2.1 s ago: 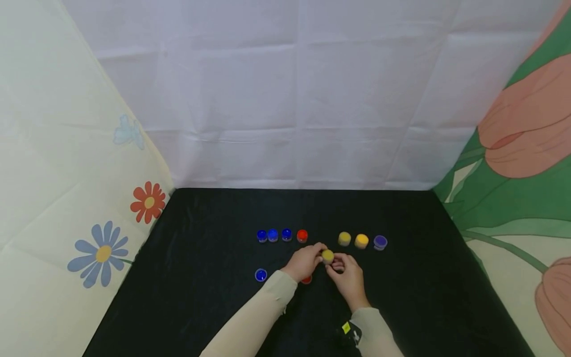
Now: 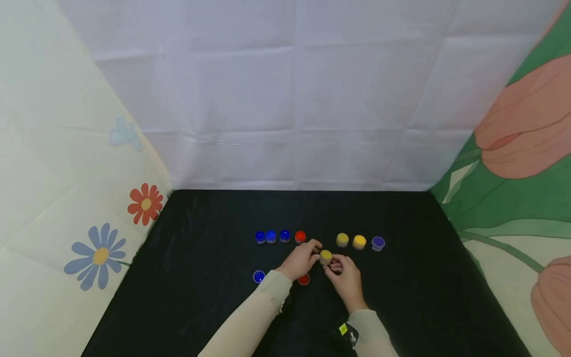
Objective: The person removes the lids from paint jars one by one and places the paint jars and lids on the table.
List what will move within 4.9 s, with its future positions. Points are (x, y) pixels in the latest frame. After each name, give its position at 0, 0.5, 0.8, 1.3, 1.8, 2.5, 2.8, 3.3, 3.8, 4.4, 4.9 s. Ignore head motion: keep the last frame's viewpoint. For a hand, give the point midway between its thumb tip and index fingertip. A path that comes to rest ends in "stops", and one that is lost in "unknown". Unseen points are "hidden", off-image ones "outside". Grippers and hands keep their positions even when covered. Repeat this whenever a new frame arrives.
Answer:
yellow paint jar: (326, 260) (326, 261) (327, 262) (328, 256) (325, 242) (325, 241) (323, 240) stops
yellow paint jar lid: (326, 255) (327, 256) (327, 256) (319, 248) (314, 259) (327, 282) stops
left hand: (334, 253) (340, 258) (340, 260) (334, 247) (332, 260) (338, 281) (337, 281) (338, 281) (340, 278) (350, 247) (350, 246)
right hand: (338, 263) (339, 264) (338, 263) (339, 258) (338, 244) (338, 245) (338, 245) (337, 246) (349, 250) (359, 248) (358, 250)

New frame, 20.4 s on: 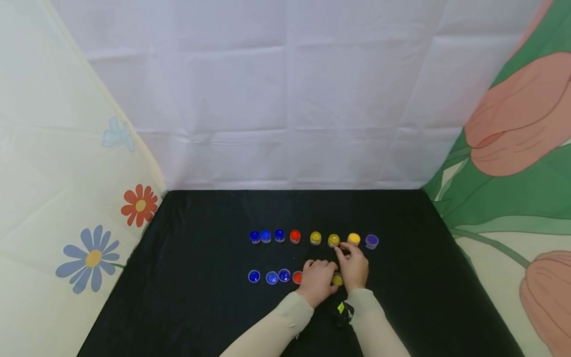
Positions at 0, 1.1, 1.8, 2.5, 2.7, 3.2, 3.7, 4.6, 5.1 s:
golden yellow paint jar with lid: (353, 240) (353, 240) (353, 240) (353, 255) stops
left hand: (349, 279) (357, 265) (362, 248) (361, 257) stops
right hand: (350, 246) (369, 249) (371, 249) (371, 258) (370, 259) (370, 256) stops

